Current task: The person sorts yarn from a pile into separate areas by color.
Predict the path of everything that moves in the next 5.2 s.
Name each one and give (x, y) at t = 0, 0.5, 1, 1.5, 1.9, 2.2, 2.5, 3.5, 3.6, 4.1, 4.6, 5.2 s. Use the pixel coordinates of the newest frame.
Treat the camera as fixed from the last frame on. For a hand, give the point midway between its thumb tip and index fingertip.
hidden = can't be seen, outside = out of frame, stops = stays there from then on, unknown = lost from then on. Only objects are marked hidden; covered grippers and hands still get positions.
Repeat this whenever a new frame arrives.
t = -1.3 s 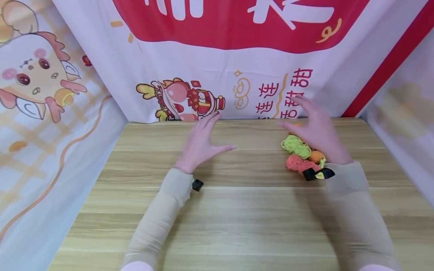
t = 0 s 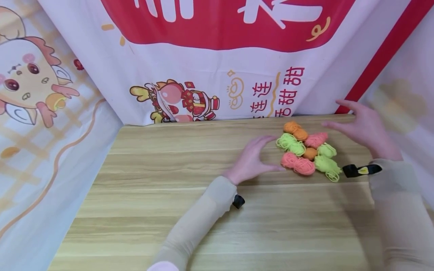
pink yarn skein: (298, 164) (298, 164) (298, 164) (298, 164) (301, 165) (301, 166) (301, 166) (288, 161) (286, 160) (273, 153) (258, 150) (233, 145)
left hand: (276, 152) (285, 139) (292, 151) (297, 164) (297, 166) (294, 168) (294, 167) (283, 162) (281, 161) (269, 155) (255, 151) (230, 146)
right hand: (325, 110) (321, 118) (318, 127) (314, 136) (311, 138) stops

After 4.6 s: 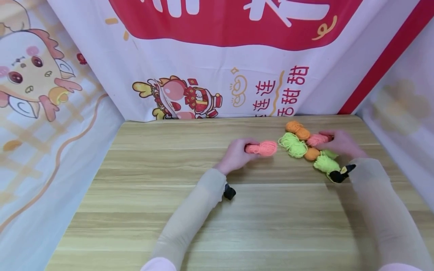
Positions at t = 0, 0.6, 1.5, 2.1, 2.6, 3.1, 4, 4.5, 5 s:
pink yarn skein: (262, 148) (237, 143) (200, 136) (174, 137) (152, 136) (143, 138) (140, 140) stops
left hand: (258, 150) (233, 144) (196, 139) (171, 139) (149, 140) (140, 141) (136, 144) stops
right hand: (312, 139) (312, 139) (311, 140) (314, 140) (315, 140) (316, 140) (321, 140) stops

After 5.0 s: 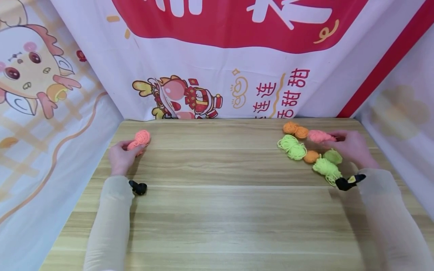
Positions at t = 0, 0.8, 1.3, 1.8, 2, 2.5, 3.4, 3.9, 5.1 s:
pink yarn skein: (321, 136) (308, 131) (293, 129) (275, 131) (269, 134) (253, 140) (229, 145) (213, 153) (188, 153)
right hand: (319, 140) (308, 133) (292, 133) (274, 135) (268, 137) (252, 141) (227, 147) (212, 154) (187, 153)

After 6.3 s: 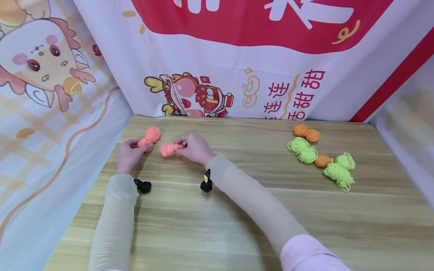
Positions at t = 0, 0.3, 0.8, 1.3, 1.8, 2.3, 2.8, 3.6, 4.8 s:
pink yarn skein: (171, 148) (171, 147) (162, 149) stops
left hand: (144, 142) (144, 142) (144, 142) (143, 140) (140, 133) (147, 129) (157, 129) (183, 137) (231, 147)
right hand: (171, 148) (171, 147) (167, 147) (165, 147) (167, 142) (175, 141) (187, 141) (214, 145) (243, 149)

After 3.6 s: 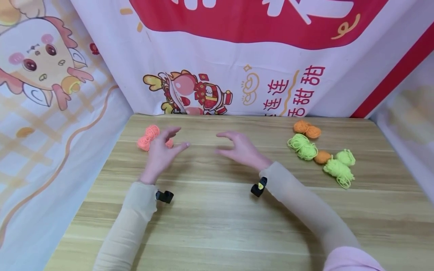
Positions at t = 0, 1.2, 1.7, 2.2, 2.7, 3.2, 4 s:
left hand: (182, 135) (230, 145) (245, 147) (254, 149) (268, 153) (278, 155) (287, 154)
right hand: (213, 143) (243, 147) (258, 145) (272, 145) (290, 141) (314, 140) (339, 143)

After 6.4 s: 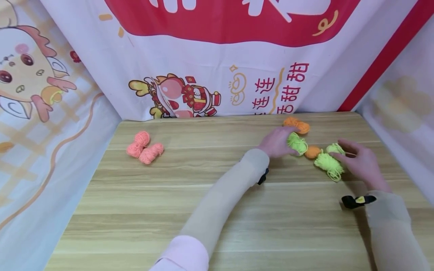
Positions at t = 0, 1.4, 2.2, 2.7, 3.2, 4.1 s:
lime green yarn skein: (297, 144) (295, 153) (287, 143) (279, 136) (269, 135) (244, 132)
left hand: (296, 142) (287, 152) (280, 144) (274, 137) (264, 136) (240, 135)

